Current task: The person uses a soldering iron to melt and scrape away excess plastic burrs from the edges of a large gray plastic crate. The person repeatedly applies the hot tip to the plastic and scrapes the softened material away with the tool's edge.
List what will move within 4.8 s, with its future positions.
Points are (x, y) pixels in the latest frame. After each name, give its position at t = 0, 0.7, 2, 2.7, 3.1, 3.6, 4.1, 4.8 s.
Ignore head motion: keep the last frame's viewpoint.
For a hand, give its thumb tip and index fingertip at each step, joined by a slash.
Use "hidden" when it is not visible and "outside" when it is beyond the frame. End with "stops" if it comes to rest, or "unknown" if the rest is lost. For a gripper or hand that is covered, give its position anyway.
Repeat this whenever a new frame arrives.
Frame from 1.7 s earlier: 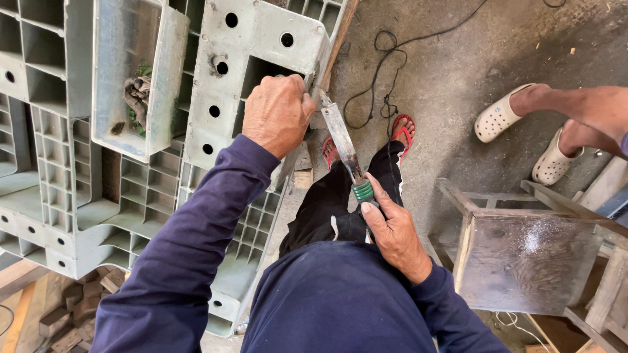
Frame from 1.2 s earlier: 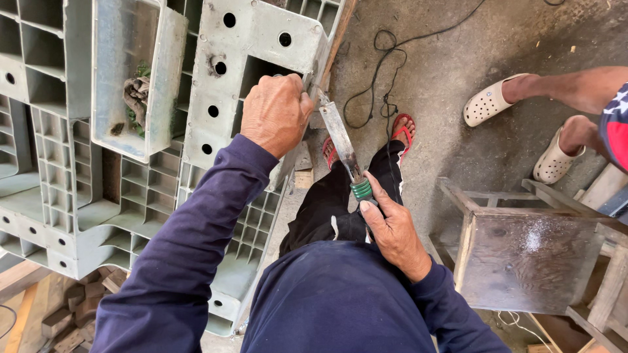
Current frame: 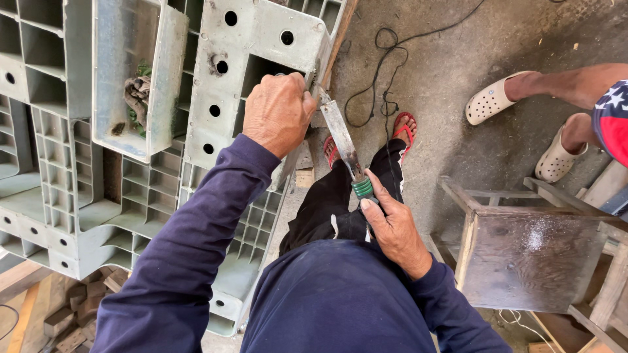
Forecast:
soldering iron with green handle: (355, 171) (357, 167) (398, 137) (401, 118) (396, 123) (393, 131) (392, 130) (412, 143)
left hand: (309, 94)/(295, 103) (313, 95)/(298, 102) (309, 99)/(297, 104) (304, 97)/(296, 99) (300, 105)/(300, 102) (299, 110)/(297, 105) (300, 109)/(298, 106) (309, 105)/(296, 105)
right hand: (364, 204)/(368, 171) (366, 201)/(370, 170) (421, 166)/(418, 131) (427, 142)/(417, 106) (416, 145)/(404, 108) (413, 154)/(402, 115) (411, 154)/(401, 114) (436, 174)/(427, 140)

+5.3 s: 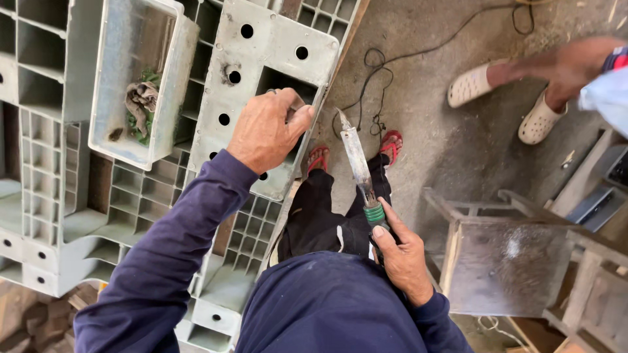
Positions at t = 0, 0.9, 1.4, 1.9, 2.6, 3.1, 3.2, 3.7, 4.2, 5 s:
soldering iron with green handle: (368, 194) (361, 188) (360, 187) (361, 186) (360, 185) (360, 185) (359, 185) (360, 193) (358, 190) (364, 186)
right hand: (376, 232)/(381, 203) (370, 225)/(372, 195) (371, 224)/(372, 194) (373, 223)/(374, 190) (374, 222)/(374, 190) (372, 221)/(373, 190) (370, 222)/(371, 189) (370, 228)/(370, 199) (370, 223)/(369, 192) (377, 221)/(376, 190)

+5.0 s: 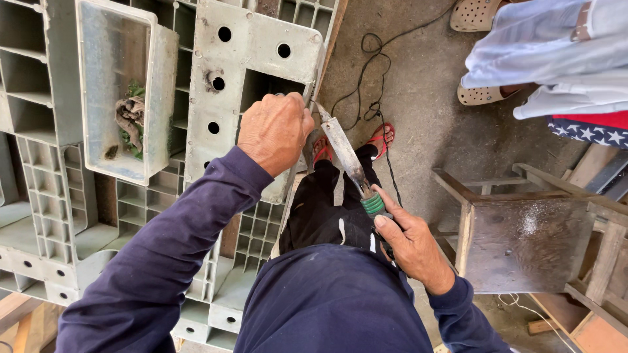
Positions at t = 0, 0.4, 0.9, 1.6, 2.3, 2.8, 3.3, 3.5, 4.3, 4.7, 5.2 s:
soldering iron with green handle: (363, 186) (363, 186) (362, 186) (362, 187) (374, 192) (361, 194) (379, 189) (378, 189) (371, 187) (365, 184) (362, 186)
left hand: (308, 113)/(294, 122) (309, 113)/(295, 121) (307, 115)/(294, 123) (307, 110)/(292, 121) (279, 108)/(275, 107) (288, 135)/(275, 108) (306, 127)/(291, 111) (308, 127)/(295, 107) (308, 127)/(301, 111) (303, 125)/(295, 109) (296, 128)/(289, 111)
right hand: (379, 222)/(376, 189) (378, 221)/(376, 188) (377, 220)/(375, 187) (379, 226)/(373, 194) (382, 231)/(382, 199) (372, 232)/(371, 201) (395, 223)/(388, 191) (397, 224)/(388, 193) (390, 220)/(380, 189) (382, 217)/(371, 187) (378, 218)/(368, 189)

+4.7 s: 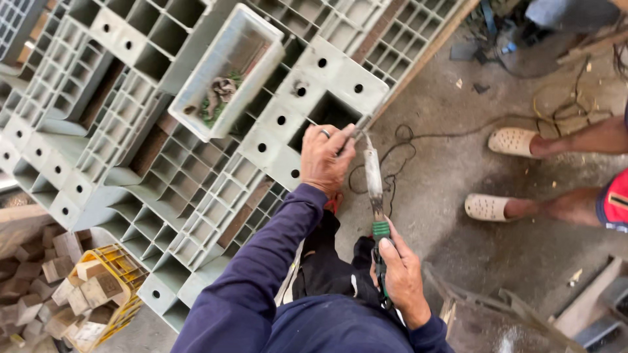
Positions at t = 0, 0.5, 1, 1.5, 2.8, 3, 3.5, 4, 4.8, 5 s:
soldering iron with green handle: (378, 212) (375, 211) (372, 209) (368, 212) (367, 215) (368, 217) (366, 224) (364, 224) (367, 221) (369, 218)
left hand: (352, 142)/(352, 127) (346, 141)/(347, 126) (344, 142)/(345, 125) (344, 145)/(345, 126) (346, 146)/(347, 132) (345, 147)/(347, 132) (357, 129)/(342, 125) (355, 136)/(340, 127) (359, 136)/(350, 126) (359, 129)/(353, 121)
right hand: (383, 243)/(381, 217) (380, 241)/(378, 218) (376, 241)/(374, 217) (370, 242)/(368, 220) (369, 245)/(369, 221) (371, 248)/(372, 224) (368, 256)/(370, 231) (366, 255)/(366, 231) (370, 253)/(370, 228) (371, 246)/(371, 221)

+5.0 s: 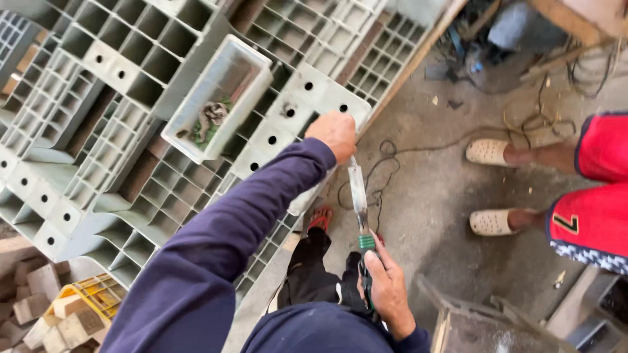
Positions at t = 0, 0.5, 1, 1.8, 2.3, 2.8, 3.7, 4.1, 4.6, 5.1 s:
soldering iron with green handle: (364, 227) (359, 229) (349, 229) (343, 229) stops
left hand: (350, 144)/(343, 137) (353, 152)/(340, 143) (348, 152)/(333, 147) stops
right hand: (368, 253)/(366, 229) (363, 259)/(362, 235) (350, 262)/(354, 238) (340, 258)/(348, 234) (343, 263)/(346, 241) (342, 263)/(346, 239) (340, 262)/(347, 237) stops

